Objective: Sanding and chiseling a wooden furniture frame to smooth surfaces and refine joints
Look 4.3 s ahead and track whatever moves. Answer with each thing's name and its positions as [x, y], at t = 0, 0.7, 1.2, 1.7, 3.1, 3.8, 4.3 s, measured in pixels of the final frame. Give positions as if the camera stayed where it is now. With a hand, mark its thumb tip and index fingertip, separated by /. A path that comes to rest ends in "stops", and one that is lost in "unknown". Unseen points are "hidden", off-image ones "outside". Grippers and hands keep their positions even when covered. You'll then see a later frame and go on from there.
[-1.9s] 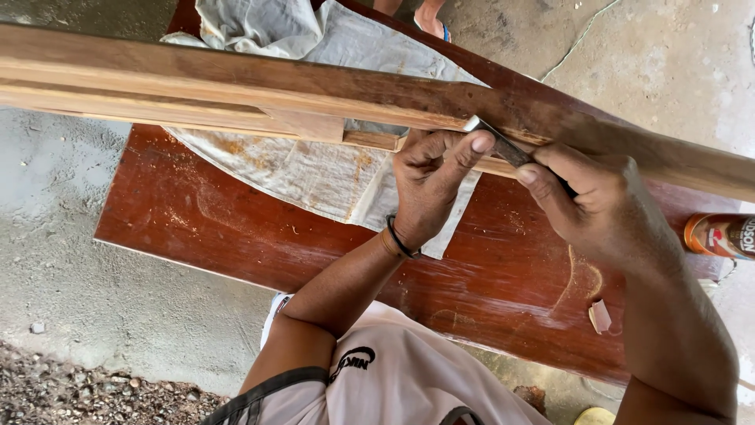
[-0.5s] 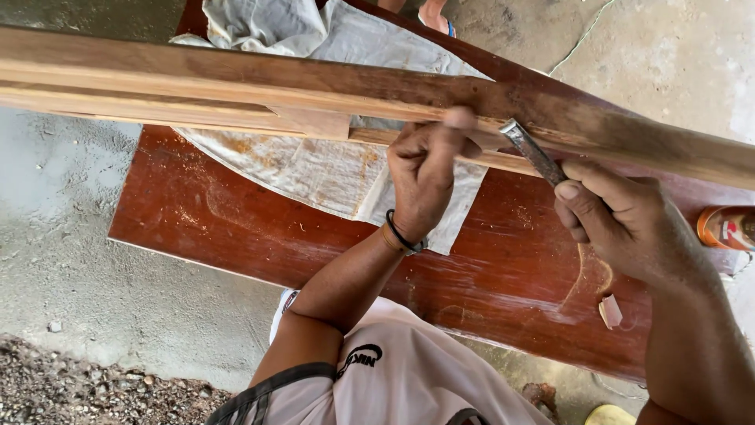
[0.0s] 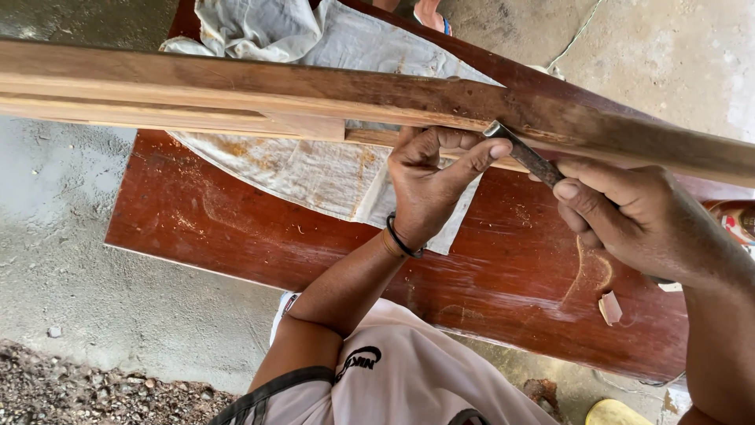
metal chisel: [540, 165] [533, 159] [519, 158] [527, 159] [504, 153] [497, 151] [489, 147]
wooden furniture frame: [398, 104] [392, 106] [386, 107] [384, 108] [370, 110] [366, 107] [363, 105]
left hand: [501, 149]/[484, 151] [497, 150]/[477, 154] [485, 145]/[476, 156] [494, 149]/[482, 148] [479, 146]/[475, 150] [474, 147]/[474, 155] [467, 140]/[465, 161]
right hand: [562, 193]/[550, 190] [560, 188]/[531, 179] [545, 185]/[511, 165] [553, 188]/[515, 158] [530, 181]/[496, 165] [524, 177]/[481, 155] [511, 168]/[484, 169]

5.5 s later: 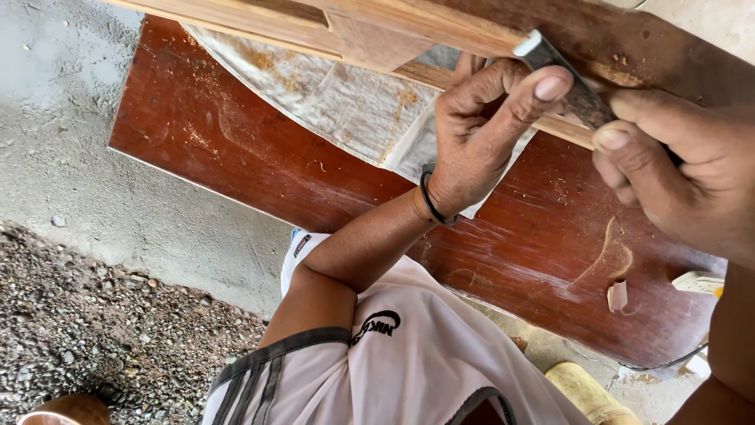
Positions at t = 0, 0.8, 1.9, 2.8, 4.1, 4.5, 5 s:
metal chisel: [587, 104] [582, 96] [561, 99] [596, 125] [552, 107] [693, 175] [682, 147]
wooden furniture frame: [454, 29] [445, 19] [427, 16] [443, 15] [457, 10] [502, 16] [506, 22]
left hand: [560, 82]/[561, 116] [545, 76]/[546, 92] [518, 73]/[471, 127] [443, 51]/[524, 88] [488, 60]/[464, 123] [635, 105]/[537, 87] [616, 106]/[493, 34]
right hand: [605, 122]/[599, 166] [597, 116]/[621, 175] [585, 117]/[582, 134] [603, 141]/[592, 172] [568, 126]/[583, 175] [696, 196]/[669, 185] [690, 167]/[662, 159]

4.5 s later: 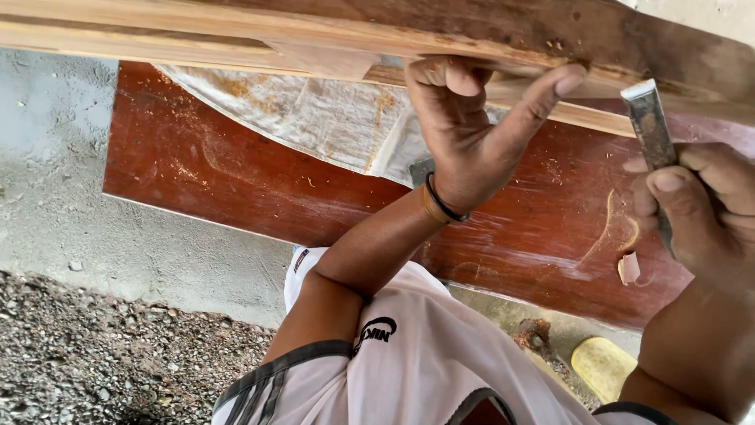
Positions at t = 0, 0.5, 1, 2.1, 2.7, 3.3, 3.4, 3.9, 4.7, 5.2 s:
metal chisel: [658, 151] [643, 124] [639, 109] [625, 107] [637, 116] [668, 159] [701, 164] [714, 153] [701, 142] [684, 134]
wooden furniture frame: [425, 29] [438, 30] [457, 30] [446, 28] [449, 32] [451, 48] [478, 48] [458, 53] [488, 49] [482, 48]
left hand: [571, 99]/[472, 93] [568, 94]/[425, 45] [586, 95]/[477, 78] [565, 95]/[465, 79] [568, 94]/[463, 80] [535, 117]/[528, 95] [563, 90]/[466, 92] [456, 98]/[636, 120] [651, 123]/[527, 90] [622, 110]/[523, 97]
right hand: [662, 173]/[638, 164] [652, 145]/[627, 138] [649, 124]/[641, 162] [644, 123]/[609, 129] [659, 134]/[618, 129] [682, 185]/[644, 169] [711, 191]/[670, 175] [736, 170]/[694, 166] [726, 163]/[678, 158] [711, 151]/[669, 150]

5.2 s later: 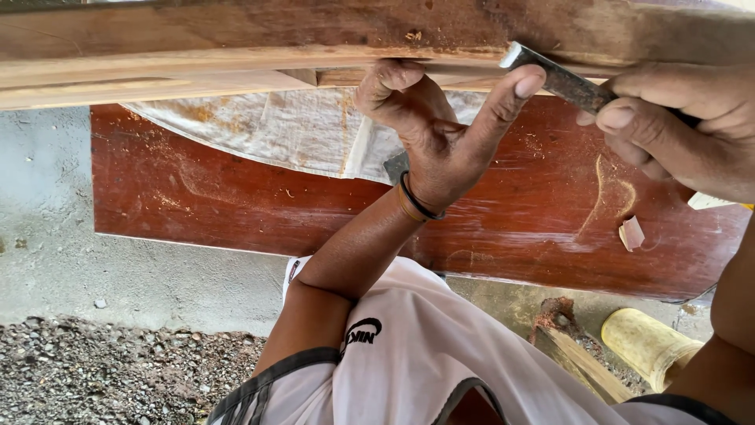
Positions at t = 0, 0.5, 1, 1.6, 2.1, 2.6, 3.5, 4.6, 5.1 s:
metal chisel: [585, 94] [592, 95] [590, 99] [587, 99] [550, 93] [640, 121] [630, 108] [620, 100] [604, 94]
wooden furniture frame: [366, 41] [354, 43] [354, 47] [340, 47] [340, 50] [374, 48] [375, 51] [368, 49] [369, 46]
left hand: [523, 80]/[415, 84] [544, 93]/[410, 83] [523, 87]/[411, 91] [521, 92]/[402, 90] [486, 82]/[404, 99] [451, 92]/[552, 98] [428, 81]/[552, 82] [455, 74]/[537, 67] [458, 95]/[524, 85]
right hand: [609, 109]/[579, 113] [612, 114]/[579, 113] [617, 113]/[583, 130] [611, 113]/[576, 130] [577, 105]/[553, 130] [655, 135]/[619, 146] [657, 125]/[619, 136] [650, 112]/[610, 131] [631, 109]/[597, 126]

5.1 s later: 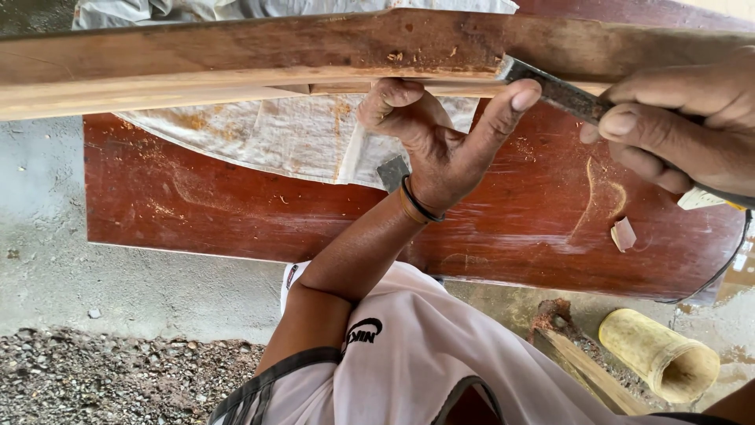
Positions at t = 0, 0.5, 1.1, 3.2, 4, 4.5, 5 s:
metal chisel: [585, 105] [630, 112] [627, 122] [574, 108] [687, 123] [740, 82] [565, 115]
wooden furniture frame: [360, 57] [359, 59] [363, 55] [366, 59] [394, 41] [387, 35] [415, 30]
left hand: [448, 103]/[512, 94] [429, 92]/[541, 117] [407, 96]/[559, 100] [498, 96]/[406, 106] [507, 55]/[412, 82] [490, 45]/[411, 66] [482, 36]/[416, 66]
right hand: [611, 119]/[580, 136] [649, 131]/[611, 145] [649, 138]/[618, 152] [594, 120]/[576, 143] [697, 137]/[663, 146] [720, 102]/[692, 131] [574, 105]/[624, 59]

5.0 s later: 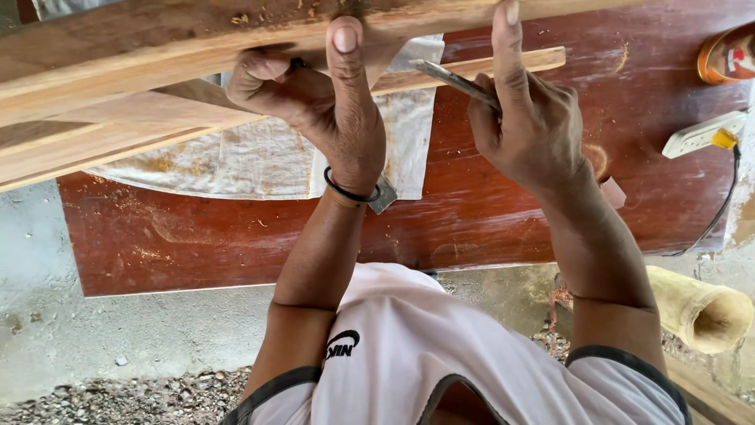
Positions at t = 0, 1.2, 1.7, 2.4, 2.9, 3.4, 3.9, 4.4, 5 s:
metal chisel: [478, 92] [605, 33] outside [596, 35] [582, 28] [574, 33] [565, 30] [544, 31] [544, 30]
wooden furniture frame: [289, 41] [296, 54] [319, 25] [342, 34] [339, 31] stops
left hand: [336, 37]/[285, 79] [376, 70]/[320, 77] [520, 80]/[448, 18] [560, 49]/[464, 51] [546, 36]/[457, 48] [545, 41]/[456, 51] [534, 30]/[455, 46] [513, 29]/[453, 49] [508, 31]/[454, 50]
right hand: [491, 79]/[510, 27] [592, 34]/[611, 3] outside [610, 42]/[615, 64] [601, 35]/[609, 51] [596, 40]/[602, 53] [584, 34]/[593, 51] [567, 38]/[578, 51] [565, 36]/[586, 54]

